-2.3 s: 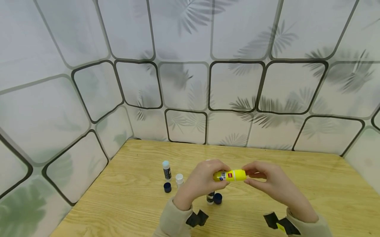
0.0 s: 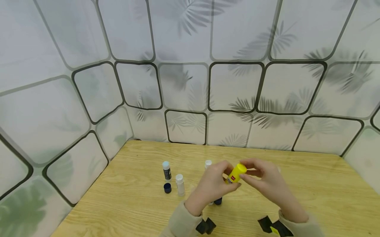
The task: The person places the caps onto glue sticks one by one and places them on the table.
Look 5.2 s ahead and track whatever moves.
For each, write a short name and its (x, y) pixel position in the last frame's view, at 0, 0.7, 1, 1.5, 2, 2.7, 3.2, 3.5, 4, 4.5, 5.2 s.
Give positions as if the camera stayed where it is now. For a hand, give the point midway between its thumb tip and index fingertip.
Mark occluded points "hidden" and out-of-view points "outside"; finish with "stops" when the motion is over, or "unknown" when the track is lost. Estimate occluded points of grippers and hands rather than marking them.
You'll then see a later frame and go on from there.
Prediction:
yellow glue stick: (232, 178) (229, 173) (230, 173) (245, 171) (248, 172) (250, 175) (251, 178) stops
yellow cap: (240, 170) (236, 165) (239, 164) (255, 158) (254, 160) (254, 165) (254, 168) stops
left hand: (237, 179) (234, 173) stops
right hand: (239, 169) (234, 166) (237, 166) (252, 159) (252, 160) (253, 167) (253, 169) (253, 171) (253, 171) (253, 169) (253, 167)

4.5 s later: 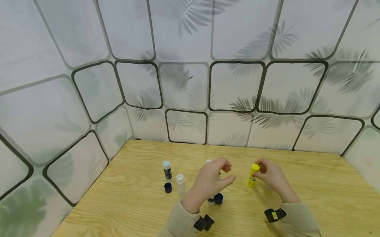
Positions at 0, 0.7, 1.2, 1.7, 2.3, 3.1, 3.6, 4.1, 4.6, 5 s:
dark blue glue stick: (211, 200) (211, 200) (211, 200) (211, 200) (211, 200) (211, 200) (211, 200) (211, 200) (211, 200) (215, 192)
left hand: (234, 172) (234, 173) (229, 170) (225, 170) (224, 170) (222, 177) (212, 179) (213, 182) (215, 186) (215, 190)
right hand: (254, 168) (254, 167) (255, 165) (254, 163) (249, 165) (247, 165) stops

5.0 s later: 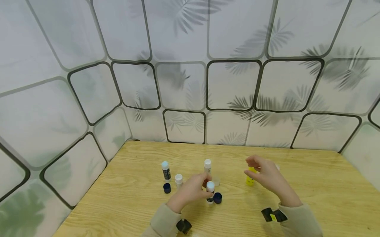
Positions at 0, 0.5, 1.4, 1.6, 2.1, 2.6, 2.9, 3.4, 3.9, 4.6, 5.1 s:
dark blue glue stick: (210, 192) (210, 192) (208, 182) (207, 178) (204, 172) (203, 171) (203, 171) (205, 172) (206, 174) (207, 178) (208, 179)
left hand: (214, 189) (213, 192) (212, 182) (210, 179) (207, 173) (206, 171) (206, 171) (209, 173) (209, 175) (210, 178) (211, 180)

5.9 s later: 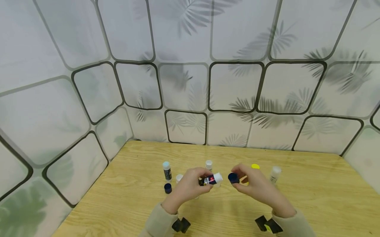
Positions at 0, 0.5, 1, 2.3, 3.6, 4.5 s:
dark blue cap: (233, 178) (230, 181) (230, 181) (225, 182) (224, 172) (215, 170)
right hand: (231, 179) (226, 183) (227, 183) (228, 181) (225, 172) (212, 168)

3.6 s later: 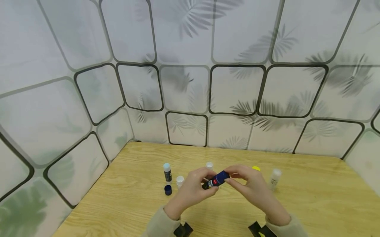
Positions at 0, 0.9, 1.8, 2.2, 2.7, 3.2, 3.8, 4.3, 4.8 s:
dark blue glue stick: (212, 183) (210, 182) (216, 179) (228, 174) (228, 177) (228, 182) stops
dark blue cap: (223, 176) (213, 174) (222, 168) (234, 163) (231, 166) (230, 170) stops
right hand: (225, 176) (211, 172) (220, 169) (232, 164) (229, 166) (229, 170) (229, 170) (229, 170) (230, 167)

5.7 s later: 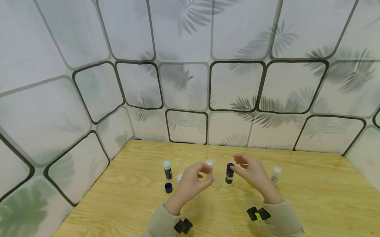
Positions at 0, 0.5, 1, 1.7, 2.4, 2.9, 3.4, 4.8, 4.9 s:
white glue stick: (210, 169) (210, 169) (210, 169) (209, 169) (209, 168) (212, 161) (213, 160) (200, 169) (201, 169)
left hand: (212, 175) (213, 164) (214, 156) (211, 166) (211, 167) (214, 159) (215, 158) (203, 163) (203, 163)
right hand: (232, 161) (232, 161) (232, 162) (231, 162) (231, 162) (231, 163) (232, 163) (219, 161) (217, 161)

